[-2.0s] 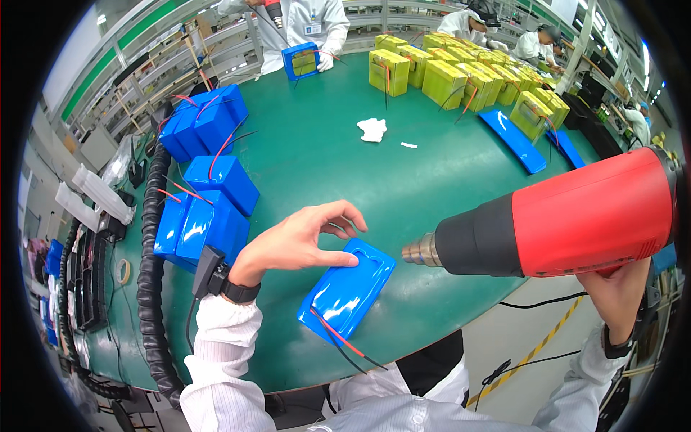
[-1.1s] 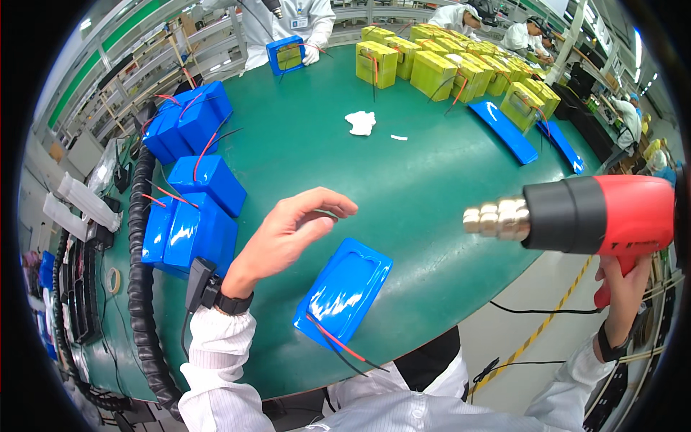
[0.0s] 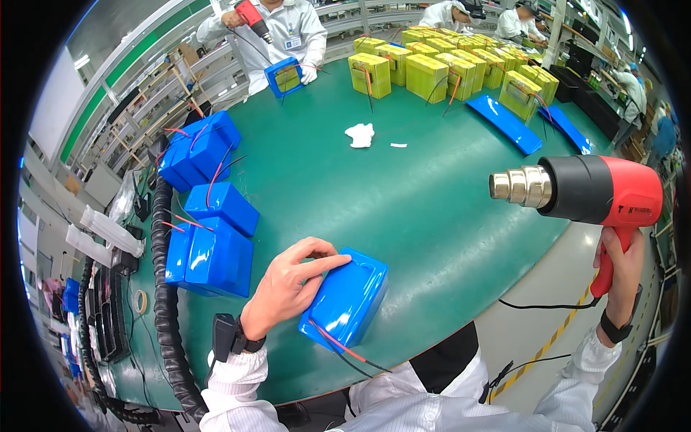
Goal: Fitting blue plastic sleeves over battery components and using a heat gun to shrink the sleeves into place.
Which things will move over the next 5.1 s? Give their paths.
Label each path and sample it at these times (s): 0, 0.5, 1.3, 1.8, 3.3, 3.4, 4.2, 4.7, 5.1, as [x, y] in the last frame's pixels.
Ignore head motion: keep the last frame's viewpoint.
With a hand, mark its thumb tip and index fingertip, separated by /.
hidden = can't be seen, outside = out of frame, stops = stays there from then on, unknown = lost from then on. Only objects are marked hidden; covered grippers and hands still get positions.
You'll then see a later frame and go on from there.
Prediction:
red and black heat gun: [615, 194] [618, 189] [611, 185] [606, 186] [611, 189] [611, 189] [611, 188] [611, 188] [606, 181]
left hand: [313, 272]/[347, 259] [314, 271]/[344, 262] [316, 269]/[354, 262] [311, 267]/[344, 247] [371, 261]/[377, 228] [372, 262]/[379, 229] [373, 272]/[382, 230] [367, 268]/[379, 227] [374, 277]/[387, 233]
right hand: [607, 228]/[606, 223] [606, 221]/[602, 221] [601, 216]/[597, 217] [595, 218]/[591, 219] [600, 217]/[596, 220] [600, 216]/[597, 221] [601, 216]/[596, 220] [601, 218]/[600, 218] [599, 214]/[601, 209]

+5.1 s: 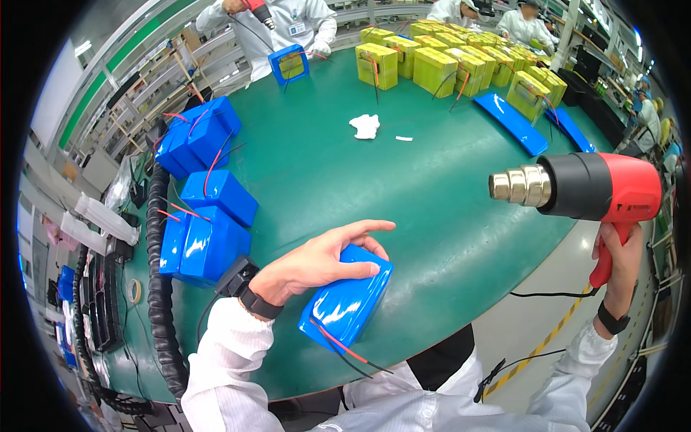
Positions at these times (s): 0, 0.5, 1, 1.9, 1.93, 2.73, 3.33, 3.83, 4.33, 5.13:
red and black heat gun: [613, 190] [616, 194] [624, 202] [619, 203] [618, 202] [625, 194] [636, 186] [547, 162] [573, 148] [581, 187]
blue sleeved battery pack with wires: [347, 297] [346, 297] [346, 298] [348, 298] [348, 297] [347, 302] [332, 311] [320, 319] stops
left hand: [378, 274]/[391, 229] [382, 271]/[394, 234] [371, 289]/[385, 233] [382, 277]/[387, 257] [382, 276]/[387, 258] [375, 255]/[385, 245] [310, 252]/[339, 248] [276, 278]/[301, 264] [303, 275]/[314, 259] [281, 282]/[284, 251]
right hand: [605, 223]/[606, 217] [607, 226]/[606, 220] [613, 233]/[610, 228] [607, 235]/[606, 229] [607, 236]/[607, 230] [613, 227]/[614, 221] [623, 218]/[627, 198] [565, 208]/[583, 147] [588, 195]/[604, 148] [578, 209]/[567, 218]

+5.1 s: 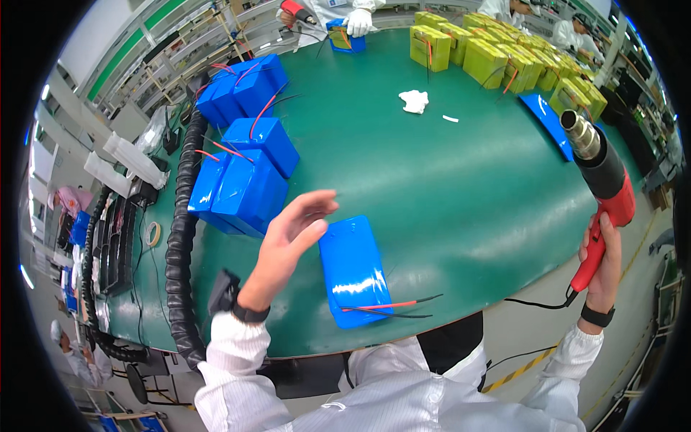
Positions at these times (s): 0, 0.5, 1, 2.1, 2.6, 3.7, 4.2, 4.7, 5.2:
red and black heat gun: [612, 192] [604, 196] [636, 229] [580, 278] [597, 223] [545, 206] [549, 213] [566, 203] [509, 200]
left hand: [328, 224]/[333, 196] [370, 306]/[383, 293] [304, 286]/[295, 246] [321, 295]/[312, 262] [323, 303]/[333, 304] [290, 317]/[299, 319] [299, 325]/[304, 323] [286, 319]/[297, 319] [289, 317]/[299, 317]
right hand: [608, 211]/[597, 220] [596, 215]/[585, 224] [620, 259]/[625, 245] [605, 271]/[639, 231] [590, 261]/[612, 220] [548, 245]/[566, 203] [552, 251]/[569, 208] [565, 233]/[570, 209] [519, 204]/[510, 236]

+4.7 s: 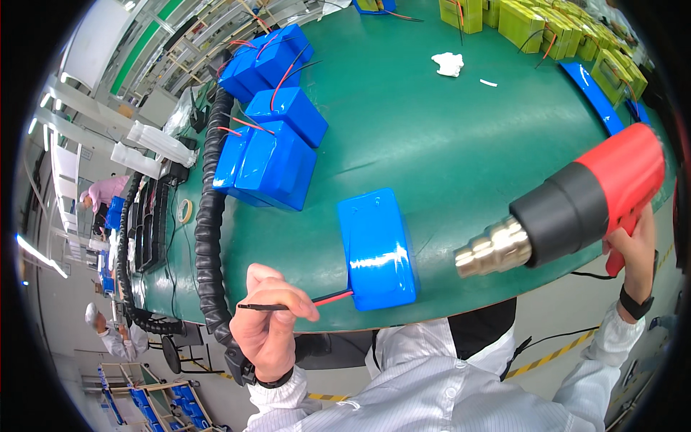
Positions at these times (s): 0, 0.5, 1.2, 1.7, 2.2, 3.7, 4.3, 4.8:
red and black heat gun: [609, 188] [547, 177] [537, 163] stops
blue sleeved battery pack with wires: [377, 249] [377, 249] [377, 249] [377, 249] [366, 254] [366, 255] [360, 255] [356, 254]
left hand: [290, 308]/[305, 306] [293, 307]/[308, 304] [300, 315]/[314, 311] [315, 319]/[313, 317] [297, 316]/[306, 319] [303, 315]/[306, 320] [297, 316]/[301, 318] [306, 312]/[305, 307]
right hand: [606, 222]/[612, 195] [559, 182]/[548, 217] [540, 235]/[549, 219] [432, 304]/[418, 292] [414, 311]/[402, 296] [423, 313]/[394, 300] [383, 295]/[394, 281] [371, 296]/[371, 264]

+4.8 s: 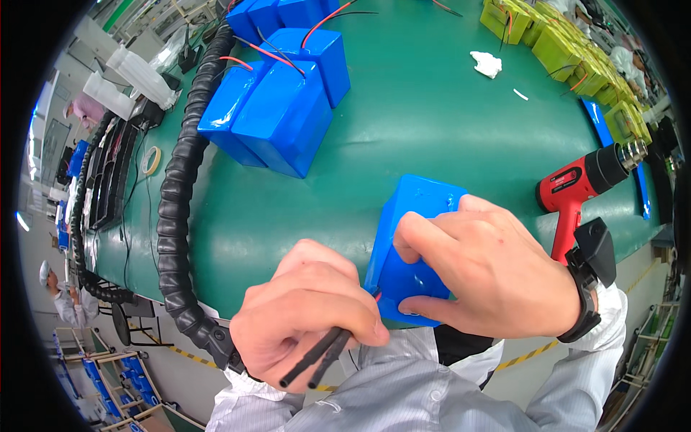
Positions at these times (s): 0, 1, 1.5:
left hand: [370, 334]/[375, 328] [342, 340]/[379, 329] [367, 318]/[360, 320]
right hand: [415, 301]/[431, 264] [402, 306]/[396, 276] [395, 307]/[393, 291]

